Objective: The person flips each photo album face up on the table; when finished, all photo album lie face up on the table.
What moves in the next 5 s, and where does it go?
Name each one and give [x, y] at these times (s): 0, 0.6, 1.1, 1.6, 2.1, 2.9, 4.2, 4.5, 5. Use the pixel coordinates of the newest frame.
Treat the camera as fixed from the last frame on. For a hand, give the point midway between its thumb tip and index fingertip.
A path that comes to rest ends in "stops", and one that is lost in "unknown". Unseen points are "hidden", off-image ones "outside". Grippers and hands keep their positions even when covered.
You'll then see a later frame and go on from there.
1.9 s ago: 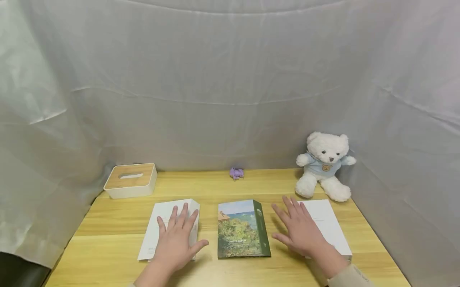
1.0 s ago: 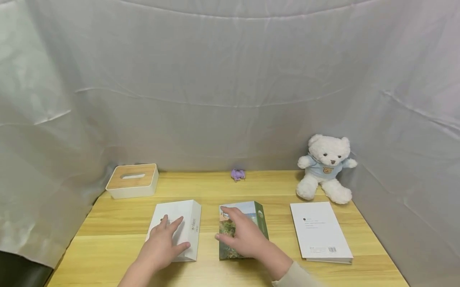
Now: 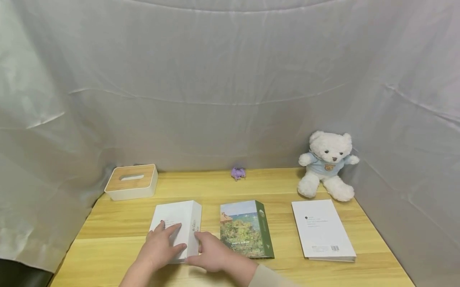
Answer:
white photo album: [173, 230] [176, 230] [179, 229] [179, 228] [180, 227] [184, 225] stops
left hand: [185, 235] [190, 234] [194, 231] [190, 227] [192, 225] [195, 223] [189, 222] [188, 221] [185, 220]
right hand: [189, 248] [186, 251] [193, 246] [194, 240] [197, 236] [200, 234] [200, 227] [199, 227] [195, 227]

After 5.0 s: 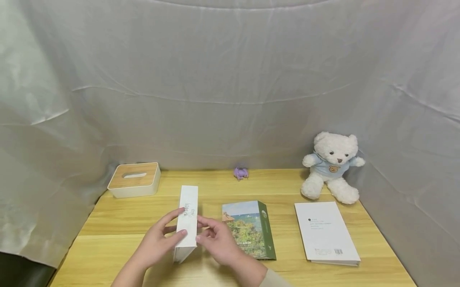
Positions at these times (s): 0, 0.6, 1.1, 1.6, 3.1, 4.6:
white photo album: [186, 222] [185, 222] [182, 221] [179, 221] [180, 224] [178, 228]
left hand: [187, 219] [189, 217] [187, 216] [186, 217] [176, 221] [169, 224]
right hand: [197, 227] [194, 228] [191, 230] [189, 234] [189, 238] [188, 244]

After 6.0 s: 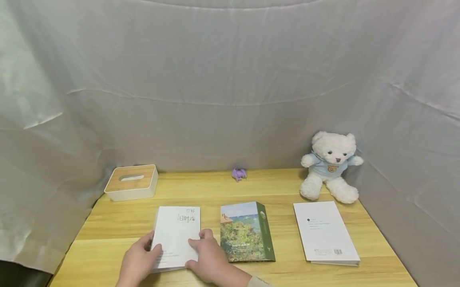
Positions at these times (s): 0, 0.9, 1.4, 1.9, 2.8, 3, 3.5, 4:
left hand: [157, 238] [150, 237] [162, 218] [206, 223] [232, 241] [233, 242] [234, 244] [238, 244]
right hand: [187, 251] [186, 255] [197, 244] [225, 228] [261, 229] [263, 233] stops

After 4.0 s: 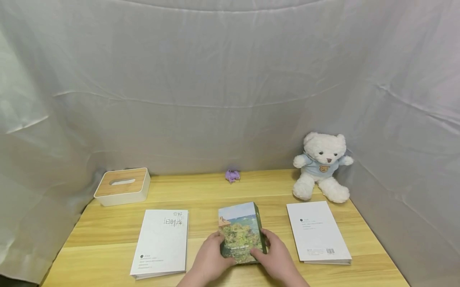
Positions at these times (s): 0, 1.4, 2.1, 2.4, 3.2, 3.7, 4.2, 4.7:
left hand: [232, 246] [240, 250] [240, 248] [239, 246] [246, 240] [246, 237] [246, 234] [245, 233]
right hand: [257, 237] [263, 231] [260, 231] [258, 233] [263, 230] [261, 230] stops

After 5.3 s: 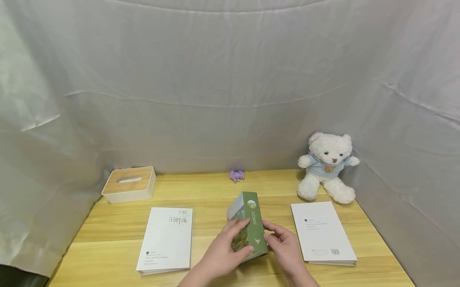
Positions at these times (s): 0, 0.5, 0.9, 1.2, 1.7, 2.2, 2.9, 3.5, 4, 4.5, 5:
left hand: [253, 232] [254, 233] [254, 232] [255, 232] [255, 233] [252, 234] [251, 232] [248, 234] [247, 233] [244, 232] [241, 233]
right hand: [264, 228] [262, 228] [261, 228] [261, 229] [259, 229] [256, 230] [254, 233] [258, 236] [257, 237] [256, 240] [256, 241]

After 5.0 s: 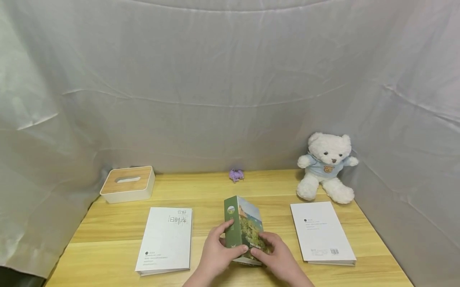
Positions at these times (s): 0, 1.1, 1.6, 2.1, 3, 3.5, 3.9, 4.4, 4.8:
left hand: [241, 233] [236, 239] [234, 240] [234, 239] [229, 236] [229, 235] [228, 234] [239, 219] [269, 223]
right hand: [256, 241] [256, 245] [255, 245] [255, 244] [258, 246] [257, 247] [258, 247] [270, 244] [299, 234]

